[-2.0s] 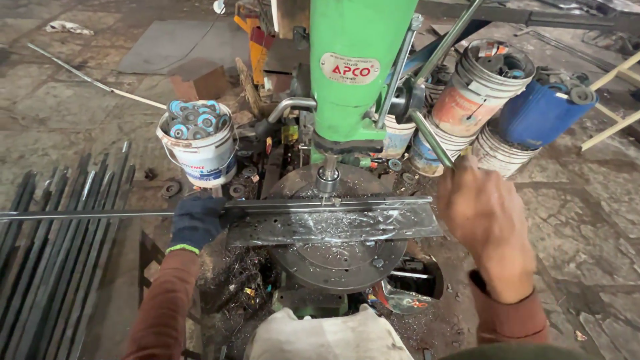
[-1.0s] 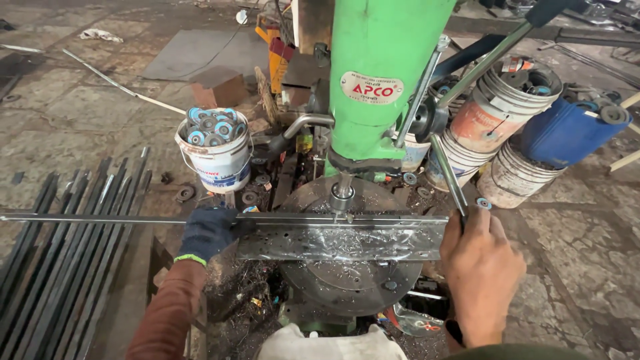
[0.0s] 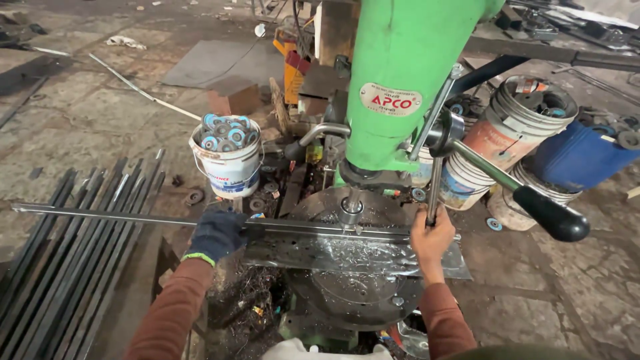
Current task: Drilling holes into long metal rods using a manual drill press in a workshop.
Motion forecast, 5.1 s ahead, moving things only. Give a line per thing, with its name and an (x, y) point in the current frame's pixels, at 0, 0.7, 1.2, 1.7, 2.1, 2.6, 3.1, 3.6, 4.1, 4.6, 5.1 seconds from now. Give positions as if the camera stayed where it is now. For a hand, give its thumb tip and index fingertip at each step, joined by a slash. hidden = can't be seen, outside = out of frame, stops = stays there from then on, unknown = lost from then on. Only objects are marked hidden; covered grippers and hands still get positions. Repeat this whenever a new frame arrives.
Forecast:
long square metal rod: (234, 224) (238, 221) (230, 224) (222, 219) (290, 231) (287, 228) stops
drill press feed handle with black grips: (438, 165) (438, 160) (452, 158) (474, 123) (478, 129) (481, 130) (481, 133) (470, 145) (471, 155) (455, 162) (448, 161)
left hand: (259, 233)/(246, 223) (251, 231)/(247, 217) (253, 230)/(242, 219) (202, 232)/(210, 226) (257, 232)/(238, 196) (254, 232)/(250, 211) (252, 229)/(244, 219) (251, 229)/(246, 212) (255, 227)/(249, 216) (253, 229)/(246, 217) (250, 230)/(244, 218)
right hand: (424, 205)/(425, 212) (416, 186)/(416, 193) (484, 199)/(492, 187) (596, 49)/(587, 67) (580, 62)/(572, 86) (581, 71)/(569, 95) (577, 70)/(573, 93) (535, 146)/(526, 138) (508, 191)/(523, 205) (476, 208)/(495, 215) (466, 218)/(486, 228)

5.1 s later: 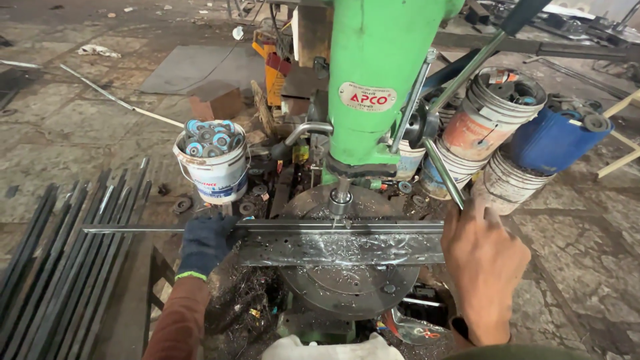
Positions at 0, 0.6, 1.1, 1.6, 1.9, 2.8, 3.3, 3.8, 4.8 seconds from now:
long square metal rod: (278, 230) (284, 231) (286, 227) (285, 227) (289, 226) (279, 228) (323, 240) (348, 235) (352, 233)
drill press feed handle with black grips: (433, 152) (432, 155) (424, 154) (421, 154) (421, 153) (431, 131) (473, 124) (475, 127) (460, 151)
left hand: (244, 232)/(237, 220) (245, 231)/(238, 219) (243, 231)/(236, 220) (242, 229)/(234, 219) (242, 230)/(237, 217) (225, 232)/(222, 220) (247, 243)/(222, 216) (252, 238)/(239, 220) (254, 233)/(244, 221)
right hand: (453, 206)/(472, 214) (449, 214)/(465, 223) (413, 203)/(412, 212) (407, 195)/(409, 197) (408, 192)/(411, 196) (496, 142)/(504, 150) (559, 72)/(564, 80) (550, 81)/(555, 90) (503, 177)/(516, 199)

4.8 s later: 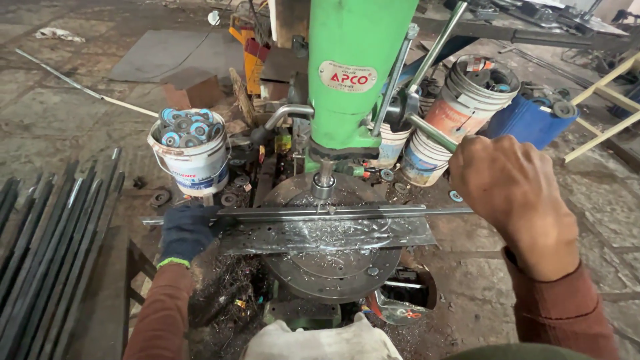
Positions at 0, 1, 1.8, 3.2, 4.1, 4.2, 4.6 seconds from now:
long square metal rod: (328, 216) (329, 215) (331, 213) (336, 211) (347, 219) (361, 214) (368, 210)
drill press feed handle with black grips: (422, 126) (411, 135) (407, 136) (399, 130) (431, 95) (429, 93) (435, 90)
left hand: (228, 221)/(218, 209) (227, 221)/(216, 212) (229, 220)/(215, 212) (217, 217)/(216, 209) (208, 232)/(177, 206) (223, 231)/(181, 194) (254, 217)/(210, 183)
right hand: (462, 150)/(475, 171) (428, 188)/(445, 194) (424, 195)/(438, 196) (380, 170)/(387, 172) (493, 24)/(499, 32) (492, 23)/(499, 32) (495, 23)/(502, 28)

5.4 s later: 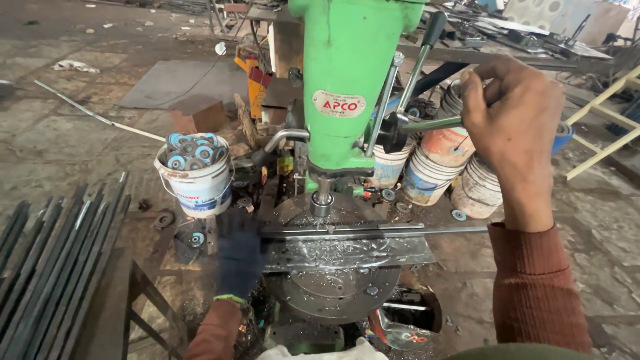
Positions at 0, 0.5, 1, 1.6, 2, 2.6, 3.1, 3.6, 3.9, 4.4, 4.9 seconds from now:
long square metal rod: (380, 233) (382, 231) (388, 231) (387, 231) (388, 235) (392, 235) stops
drill press feed handle with black grips: (420, 126) (419, 123) (421, 125) (418, 125) (417, 134) (411, 158) (405, 160) (401, 161) (399, 163) (394, 163) (392, 161)
left hand: (273, 244)/(258, 216) (279, 240)/(263, 231) (284, 242)/(271, 233) (282, 239)/(272, 234) (284, 239)/(274, 221) (289, 242)/(280, 233) (287, 239)/(278, 235) (284, 240)/(277, 233) (284, 241)/(277, 234) (283, 239)/(279, 230) (276, 236)/(275, 228)
right hand: (469, 75)/(476, 83) (466, 72)/(474, 81) (469, 71)/(476, 81) (469, 72)/(476, 83) (478, 100)/(473, 96) (440, 194)/(452, 202) (426, 201)/(441, 199) (421, 206)/(434, 217) (417, 210)/(431, 220) (388, 218)/(397, 220) (383, 197)/(386, 205)

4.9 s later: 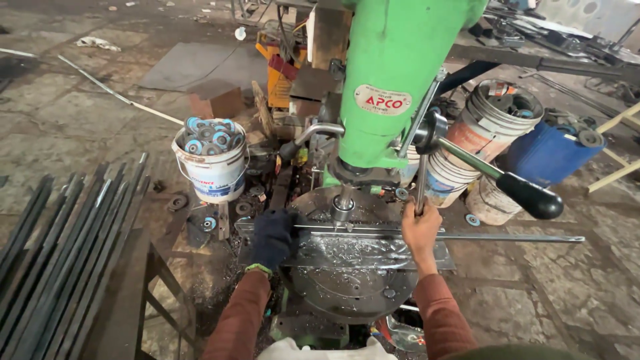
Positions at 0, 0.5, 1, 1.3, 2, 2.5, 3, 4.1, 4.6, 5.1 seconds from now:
long square metal rod: (418, 235) (419, 234) (420, 234) (420, 236) (401, 244) (394, 253) (441, 333) (179, 328) (183, 312) (255, 356)
drill press feed handle with black grips: (423, 162) (423, 161) (428, 160) (453, 148) (474, 131) (471, 129) (469, 136) hidden hidden (444, 129)
left hand: (297, 230)/(296, 222) (303, 229)/(297, 222) (305, 232)/(297, 222) (306, 232)/(298, 222) (286, 249)/(273, 241) (255, 270)/(250, 255) (336, 287)/(362, 267) (143, 242)/(162, 231) (176, 299)/(182, 284) (279, 337)/(279, 326)
right hand: (411, 198)/(413, 207) (408, 194)/(409, 199) (417, 212)/(425, 213) (493, 163)/(506, 160) (521, 81)/(538, 83) (515, 87)/(533, 88) (518, 98)/(528, 101) unknown

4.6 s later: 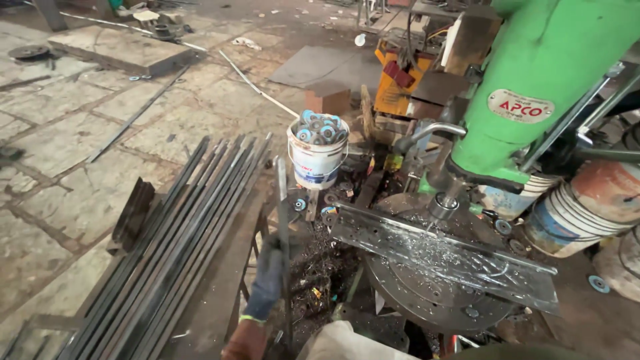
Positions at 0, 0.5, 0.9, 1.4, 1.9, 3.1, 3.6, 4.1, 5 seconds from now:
long square metal rod: (285, 255) (330, 314) (368, 306) (313, 275) (269, 196) (288, 188) stops
drill press feed handle with black grips: hidden (587, 149) (601, 153) (607, 153) (615, 150) (619, 151) (592, 171) (585, 183) (581, 178)
left hand: (283, 242)/(288, 234) (355, 306)/(356, 298) outside/(405, 357) (358, 337)/(349, 327) (329, 220)/(319, 215) (344, 201)/(342, 204) (350, 213)/(343, 202) (352, 206)/(349, 200) (345, 202)/(344, 198)

